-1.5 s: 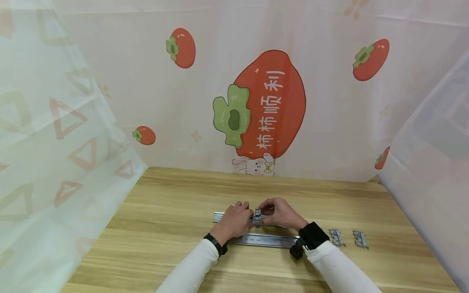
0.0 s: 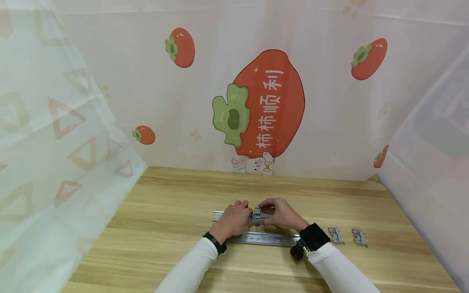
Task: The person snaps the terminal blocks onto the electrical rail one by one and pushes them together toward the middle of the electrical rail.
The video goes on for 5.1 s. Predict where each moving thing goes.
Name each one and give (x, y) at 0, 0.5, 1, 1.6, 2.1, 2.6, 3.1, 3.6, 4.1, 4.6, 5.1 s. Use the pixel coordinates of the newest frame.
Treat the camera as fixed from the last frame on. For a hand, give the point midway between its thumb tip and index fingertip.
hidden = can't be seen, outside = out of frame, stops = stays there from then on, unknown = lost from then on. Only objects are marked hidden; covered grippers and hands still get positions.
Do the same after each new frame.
gray terminal block: hidden hidden (319, 236) (319, 236) (318, 235) (319, 234) (318, 235) (317, 234) (318, 235) (316, 232) (311, 231)
left hand: (249, 220) (249, 220) (243, 223) (250, 237) (249, 240) stops
right hand: (256, 216) (271, 214) (298, 222) (313, 237) (314, 239) (314, 238) (314, 239) (313, 239) (313, 241) (311, 237) (305, 233)

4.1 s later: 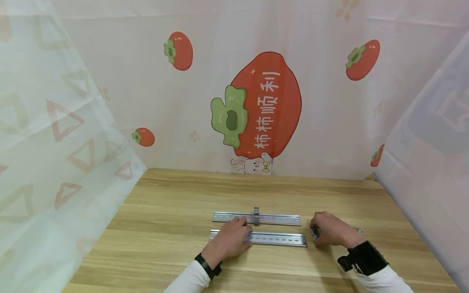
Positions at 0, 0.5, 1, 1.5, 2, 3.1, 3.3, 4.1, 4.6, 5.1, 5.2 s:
gray terminal block: (316, 233) (314, 231) (309, 229) (301, 229) (285, 231) (257, 236) stops
right hand: (311, 239) (309, 235) (303, 231) (296, 230) (280, 232) (253, 235) (252, 236) stops

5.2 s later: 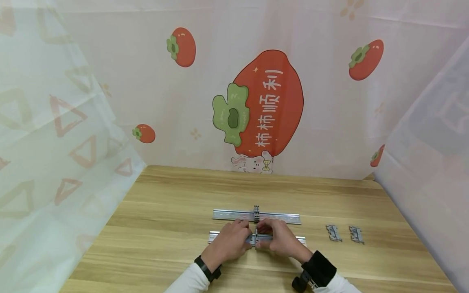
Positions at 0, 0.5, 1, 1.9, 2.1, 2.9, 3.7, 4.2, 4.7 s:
gray terminal block: (333, 234) (333, 234) (333, 233) (332, 232) (332, 232) (304, 227) (264, 229) (261, 229) (260, 232)
right hand: (252, 238) (252, 238) (295, 224) (330, 238) (330, 239) (300, 225) (260, 227) (257, 228) (256, 231)

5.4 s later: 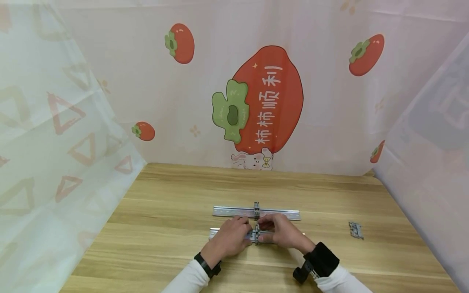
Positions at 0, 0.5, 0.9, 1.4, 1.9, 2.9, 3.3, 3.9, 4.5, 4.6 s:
gray terminal block: (356, 230) (356, 230) (356, 230) (356, 230) (356, 230) (355, 228) (354, 228) (311, 227) (270, 228) (268, 228)
right hand: (254, 232) (254, 233) (254, 235) (255, 235) (292, 226) (349, 232) (347, 232) (307, 227) (268, 226) (265, 226)

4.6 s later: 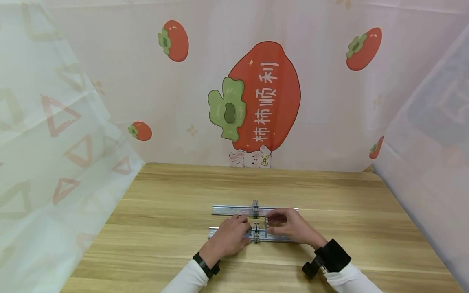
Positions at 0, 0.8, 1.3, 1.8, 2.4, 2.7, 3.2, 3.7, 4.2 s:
left hand: (248, 236) (248, 237) (248, 237) (248, 237) (247, 236) (247, 216) (250, 208) stops
right hand: (264, 225) (257, 227) (255, 231) (255, 233) (257, 229) (261, 212) (255, 208) stops

